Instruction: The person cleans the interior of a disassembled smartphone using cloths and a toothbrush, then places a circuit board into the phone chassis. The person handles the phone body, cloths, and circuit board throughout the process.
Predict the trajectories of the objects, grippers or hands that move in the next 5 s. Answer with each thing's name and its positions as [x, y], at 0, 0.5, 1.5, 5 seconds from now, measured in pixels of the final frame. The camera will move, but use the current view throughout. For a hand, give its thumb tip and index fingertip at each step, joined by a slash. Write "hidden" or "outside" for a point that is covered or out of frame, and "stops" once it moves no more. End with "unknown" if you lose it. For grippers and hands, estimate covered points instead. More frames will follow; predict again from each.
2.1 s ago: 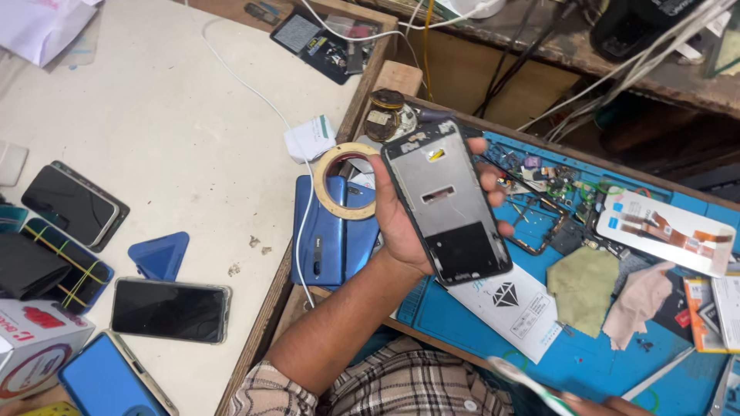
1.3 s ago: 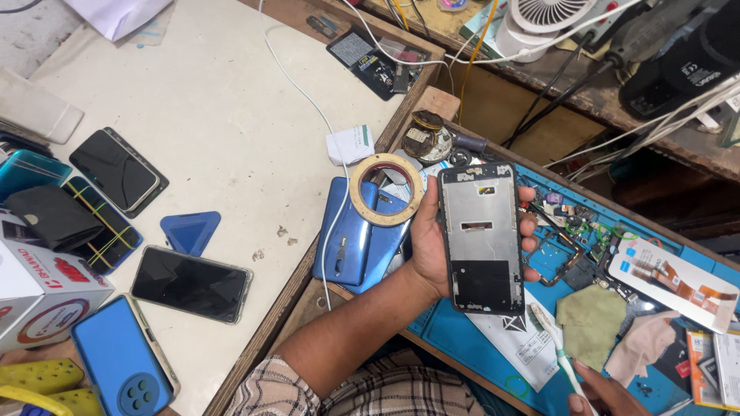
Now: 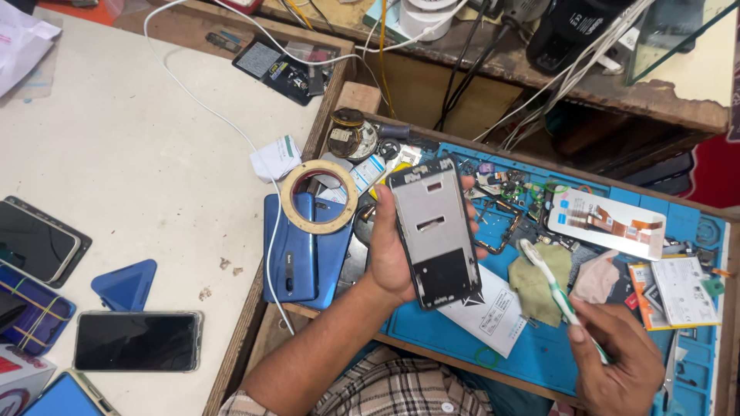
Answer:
black smartphone chassis: [435, 233] [450, 235] [450, 232] [482, 322]
green and white toothbrush: [558, 294] [547, 284] [549, 291] hidden
left hand: [372, 186]/[470, 180] [387, 195]/[481, 182] [386, 204]/[469, 177] [448, 321]/[461, 290]
right hand: [574, 326]/[579, 304] [559, 316]/[564, 291] [561, 321]/[567, 298] [497, 326]/[508, 276]

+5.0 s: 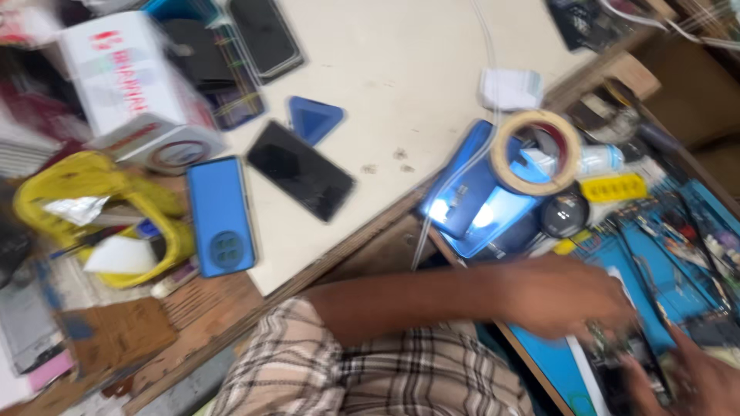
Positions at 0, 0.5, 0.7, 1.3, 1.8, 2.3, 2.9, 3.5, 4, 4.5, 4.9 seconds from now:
black smartphone chassis: [621, 364] [622, 344] [620, 348] [623, 347] [636, 338] [633, 332] [629, 331] [636, 333] [656, 338] [657, 349] [655, 351]
green circuit board: hidden [630, 336] [630, 336] [642, 344] [646, 361] [627, 325] [621, 323] [634, 320] [663, 323] [653, 321] [654, 322]
left hand: [597, 341]/[639, 326] [548, 317]/[647, 280] [552, 324]/[643, 294] [564, 329]/[644, 302] [573, 333]/[678, 298] [566, 332]/[678, 290] [569, 335]/[677, 287] [576, 335]/[686, 293] [594, 324]/[668, 271] [586, 320]/[651, 277] [582, 320]/[649, 289]
right hand: [624, 375]/[680, 342] [594, 377]/[668, 344] [604, 389]/[657, 348] [610, 362]/[656, 363] [640, 385]/[679, 373] [609, 349]/[647, 325] [616, 347]/[639, 326] [613, 338]/[652, 318] [634, 338]/[685, 326] [676, 340]/[688, 329] [677, 339]/[685, 327]

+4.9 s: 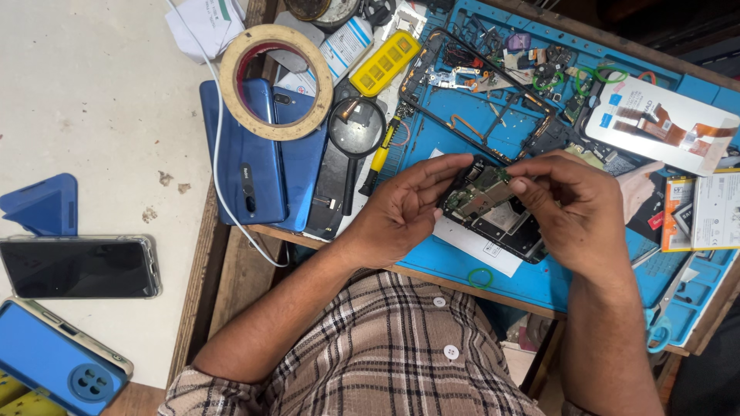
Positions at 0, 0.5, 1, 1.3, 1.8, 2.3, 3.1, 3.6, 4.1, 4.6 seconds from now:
black smartphone chassis: [496, 211] [496, 212] [492, 212] [489, 212] [489, 208] [492, 208] [496, 204] [494, 220] [487, 225] [452, 244]
green circuit board: [478, 194] [476, 195] [474, 195] [473, 193] [474, 191] [478, 190] [480, 192] [484, 196] [499, 182] [480, 212]
left hand: [433, 220]/[463, 157] [432, 220]/[466, 153] [433, 223]/[465, 155] [451, 213]/[466, 152] [448, 202]/[466, 158] [450, 196]/[469, 157] [458, 193]/[471, 156] [469, 198]/[474, 158] [487, 193]/[495, 177] [482, 221]/[477, 213]
right hand: [510, 183]/[509, 169] [504, 186]/[503, 169] [501, 184]/[502, 168] [496, 181]/[501, 165] [498, 176]/[501, 164] [485, 193]/[503, 166] [475, 204]/[509, 162] [502, 201]/[511, 188] [528, 196]/[545, 165] [495, 207]/[502, 190]

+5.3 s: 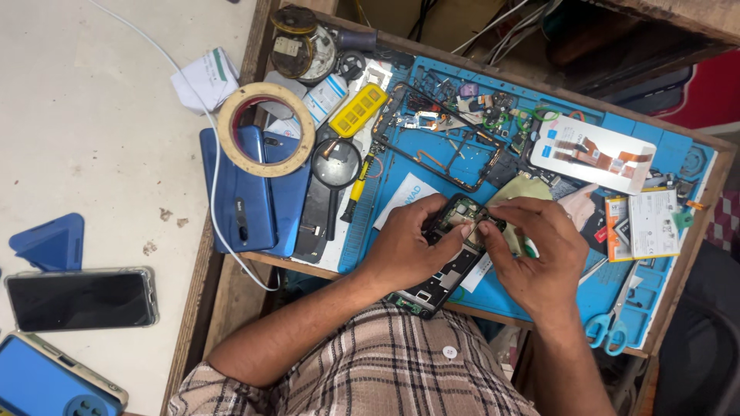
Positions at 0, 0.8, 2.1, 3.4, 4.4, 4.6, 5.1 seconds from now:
black smartphone chassis: [444, 254] [451, 261] [453, 245] [451, 250] [455, 253] stops
left hand: [467, 230]/[455, 229] [478, 233]/[453, 238] [470, 212]/[471, 206] [468, 215]/[467, 211] [474, 223]/[472, 219] [478, 236]/[474, 231] [485, 237]/[476, 229]
right hand: [484, 225]/[497, 209] [474, 210]/[480, 203] [499, 234]/[498, 203] [491, 239]/[486, 220] [496, 231]/[497, 210] [497, 222]/[494, 208] [499, 215]/[500, 214]

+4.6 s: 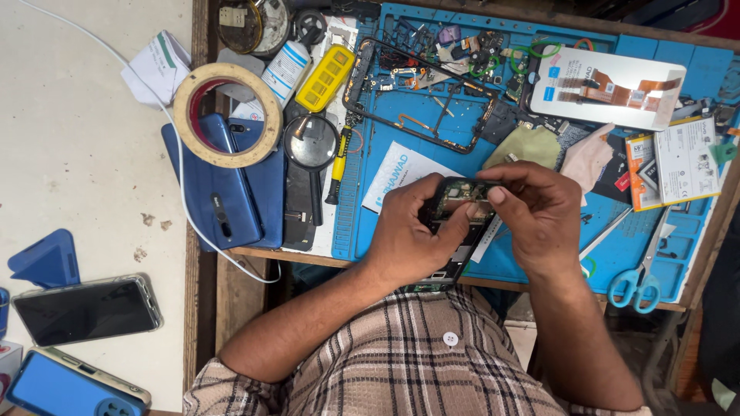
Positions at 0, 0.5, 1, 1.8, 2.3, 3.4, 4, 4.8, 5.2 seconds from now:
black smartphone chassis: [451, 233] [452, 233] [444, 195] [399, 189] [399, 176] [435, 141] [427, 146] [433, 144] [451, 168]
green circuit board: [465, 201] [465, 200] [448, 146] hidden hidden hidden hidden hidden hidden
left hand: [469, 211]/[465, 205] [476, 212]/[465, 203] [453, 154]/[433, 116] [344, 116]/[443, 128] [340, 104]/[433, 117] [365, 93]/[457, 66] [361, 95]/[449, 62] [362, 103]/[461, 51] [395, 130]/[491, 96]
right hand: [493, 191]/[489, 175] [493, 183]/[494, 181] [476, 224]/[482, 177] [392, 289]/[411, 231] [399, 276]/[411, 224] [478, 218]/[489, 188] [476, 218]/[485, 193] [474, 217]/[485, 192] [471, 205]/[478, 172]

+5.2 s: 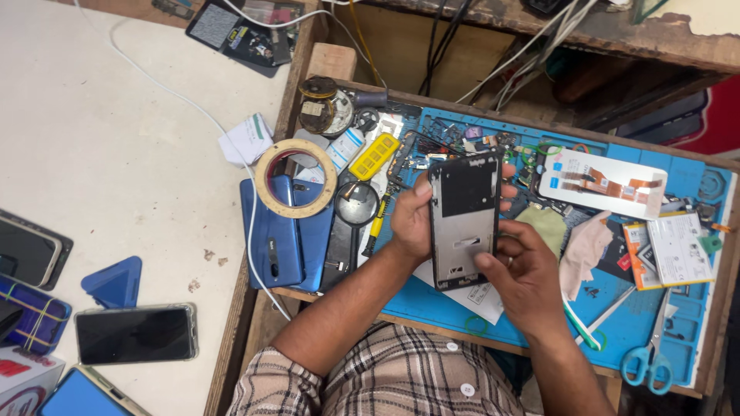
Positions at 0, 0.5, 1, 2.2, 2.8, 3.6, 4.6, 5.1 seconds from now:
black smartphone chassis: [465, 221] [482, 256] [468, 259] [476, 266] [478, 266] [477, 272] [471, 270] [471, 272]
left hand: [426, 183]/[494, 169] [446, 258]/[446, 244] [432, 264]/[440, 241] [451, 263]/[454, 249] [452, 263]/[455, 248] [447, 272]/[461, 261] [453, 267]/[453, 258] [456, 268]/[453, 261]
right hand: [481, 256]/[487, 231] [515, 271]/[522, 254] [510, 272]/[504, 258] [497, 273]/[497, 267] [499, 272]/[498, 264] [489, 283]/[498, 260] [493, 273]/[491, 267] [495, 276]/[493, 268]

